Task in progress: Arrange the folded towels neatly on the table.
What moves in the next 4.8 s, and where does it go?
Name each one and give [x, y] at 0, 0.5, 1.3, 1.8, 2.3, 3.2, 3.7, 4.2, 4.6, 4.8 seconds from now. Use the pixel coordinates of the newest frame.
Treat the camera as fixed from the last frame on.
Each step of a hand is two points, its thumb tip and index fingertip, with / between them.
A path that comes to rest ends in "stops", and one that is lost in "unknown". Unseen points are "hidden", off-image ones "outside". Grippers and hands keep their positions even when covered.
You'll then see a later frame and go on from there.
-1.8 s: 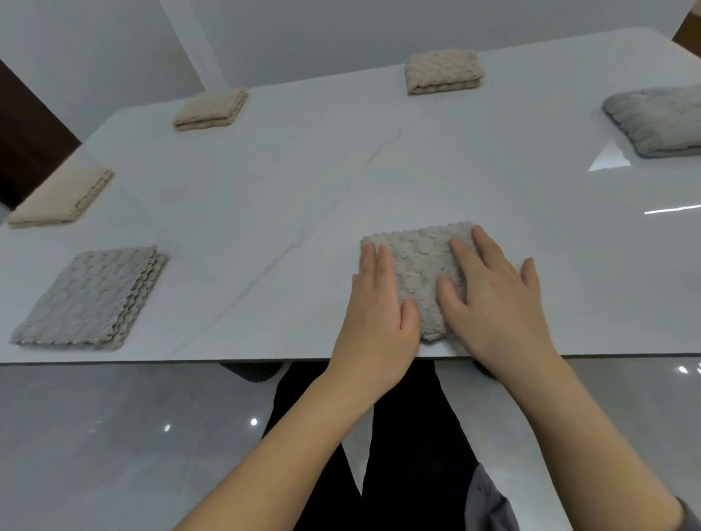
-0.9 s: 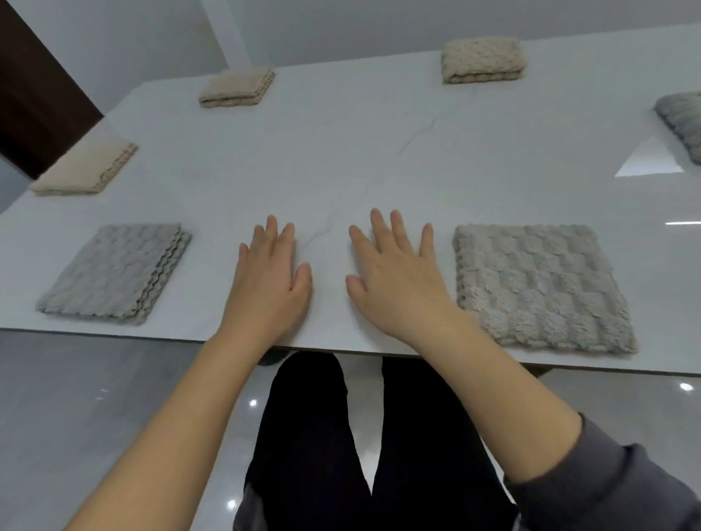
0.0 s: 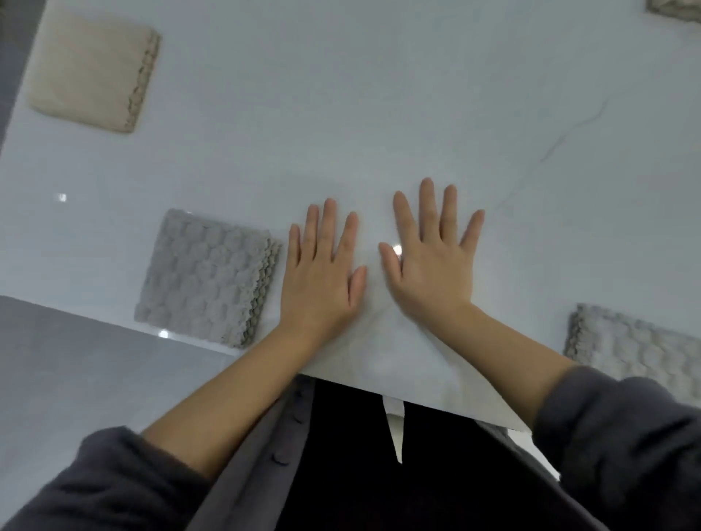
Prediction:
left hand: [358, 264]/[346, 215] [348, 263]/[339, 214] [185, 273]/[186, 224] [176, 278]/[184, 228] [210, 327]/[249, 328] [201, 282]/[207, 228] [195, 291]/[198, 235] [353, 303]/[335, 249] [404, 301]/[390, 249] [421, 308]/[409, 255]
right hand: [388, 242]/[407, 198] [388, 239]/[407, 198] [221, 279]/[247, 236] [223, 270]/[248, 224] [205, 249]/[179, 220] [213, 284]/[236, 238] [233, 292]/[256, 239] [391, 295]/[398, 245] [452, 299]/[453, 249] [467, 300]/[468, 247]

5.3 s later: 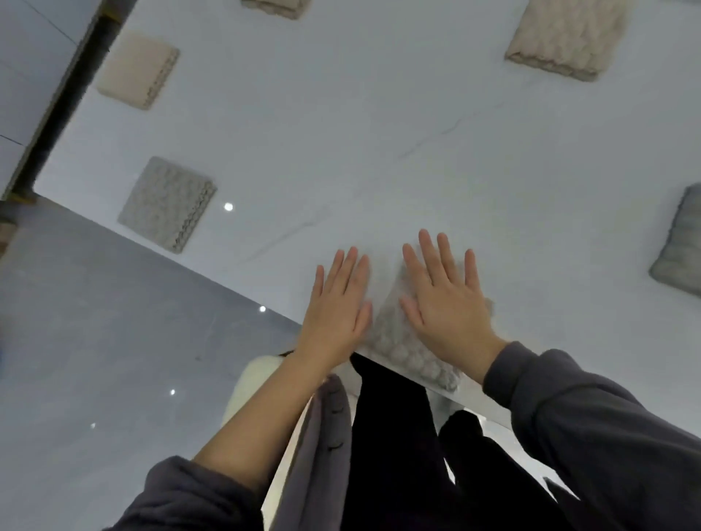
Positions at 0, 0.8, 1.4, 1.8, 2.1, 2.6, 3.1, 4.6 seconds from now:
left hand: [367, 297]/[362, 258] [419, 316]/[426, 277] [422, 376]/[444, 347] [426, 364]/[459, 366] [426, 355]/[460, 358] [419, 328]/[419, 284] [424, 332]/[413, 285] outside/[669, 237]
right hand: [405, 291]/[413, 249] [437, 335]/[457, 300] [469, 295]/[461, 249] [429, 303]/[402, 273] [427, 305]/[400, 277] [443, 331]/[454, 289] [457, 333]/[469, 289] outside/[685, 212]

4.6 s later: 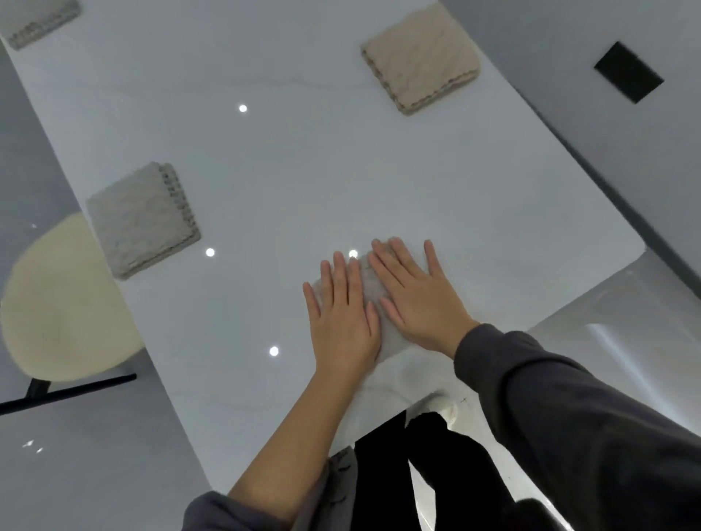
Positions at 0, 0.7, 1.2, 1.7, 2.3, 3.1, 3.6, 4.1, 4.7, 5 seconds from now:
left hand: [365, 300]/[346, 262] [358, 304]/[328, 270] [366, 304]/[341, 266] [391, 267]/[411, 241] [348, 281]/[331, 244] [384, 322]/[361, 285] [385, 322]/[361, 287] [475, 263]/[449, 225] [551, 120]/[503, 107] [510, 79]/[467, 71]
right hand: [381, 295]/[377, 254] [400, 284]/[397, 239] [407, 292]/[397, 249] [414, 355]/[385, 370] [417, 305]/[385, 280] [400, 313]/[384, 275] [402, 315]/[386, 278] [489, 236]/[470, 200] [567, 86]/[533, 65] [508, 54]/[471, 41]

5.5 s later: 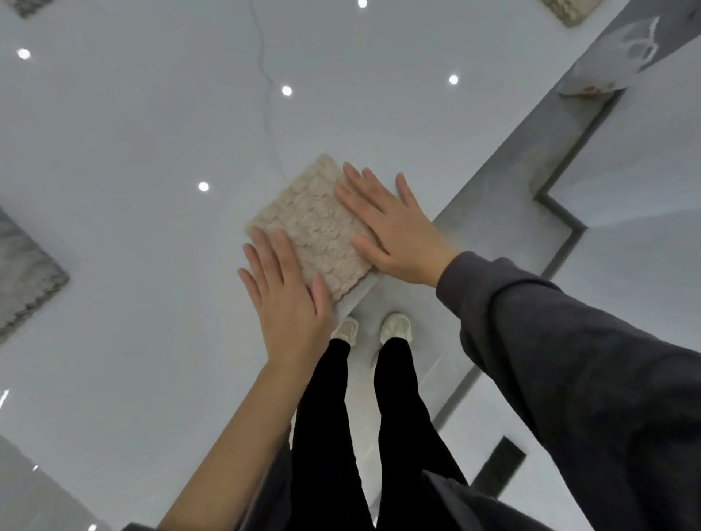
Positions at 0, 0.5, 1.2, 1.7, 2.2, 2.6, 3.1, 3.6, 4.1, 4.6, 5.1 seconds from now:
left hand: [310, 275]/[272, 231] [300, 249]/[258, 216] [311, 243]/[276, 210] [311, 177]/[323, 133] [322, 190]/[342, 157] [284, 190]/[267, 145] [323, 247]/[290, 209] [356, 212]/[318, 168] [521, 118]/[483, 80] outside outside
right hand: [351, 232]/[339, 185] [335, 217]/[314, 176] [327, 229]/[308, 190] [348, 275]/[308, 294] [339, 266]/[308, 292] [352, 245]/[319, 232] [330, 236]/[312, 194] [403, 189]/[392, 143] [549, 82]/[528, 48] outside outside

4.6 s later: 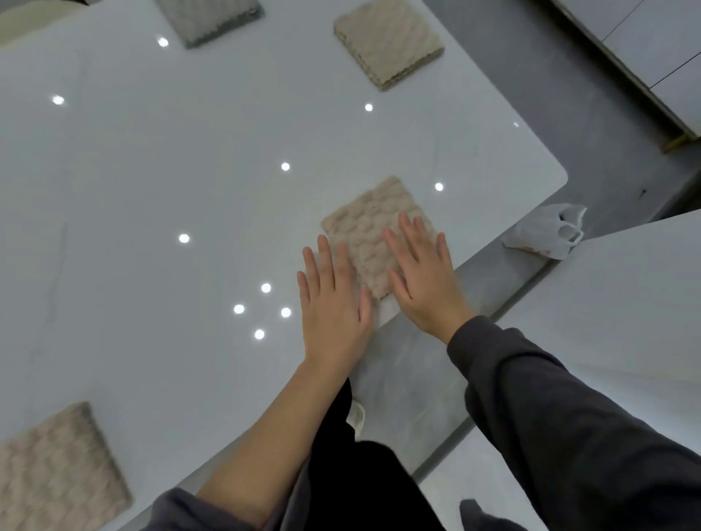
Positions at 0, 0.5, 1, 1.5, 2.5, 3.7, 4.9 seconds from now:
left hand: [358, 287]/[334, 244] [380, 252]/[348, 220] [361, 254]/[331, 227] [342, 220]/[318, 182] [356, 225]/[341, 187] [480, 184]/[450, 156] [477, 80]/[435, 78]
right hand: [393, 267]/[387, 229] [403, 231]/[388, 197] [383, 246]/[370, 211] [410, 262]/[386, 228] [405, 247]/[382, 220] [500, 173]/[475, 148] [458, 24]/[427, 13]

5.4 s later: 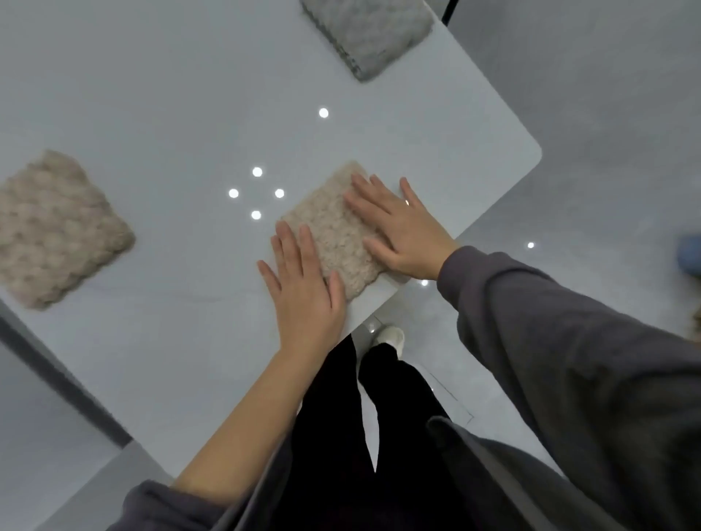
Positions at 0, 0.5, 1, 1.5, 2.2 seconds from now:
left hand: [328, 273]/[298, 229] [323, 279]/[282, 250] [325, 275]/[289, 245] [328, 205]/[330, 162] [314, 244]/[291, 201]
right hand: [365, 236]/[348, 192] [348, 253]/[327, 217] [347, 252]/[327, 219] [385, 295]/[351, 313] [369, 259]/[334, 237]

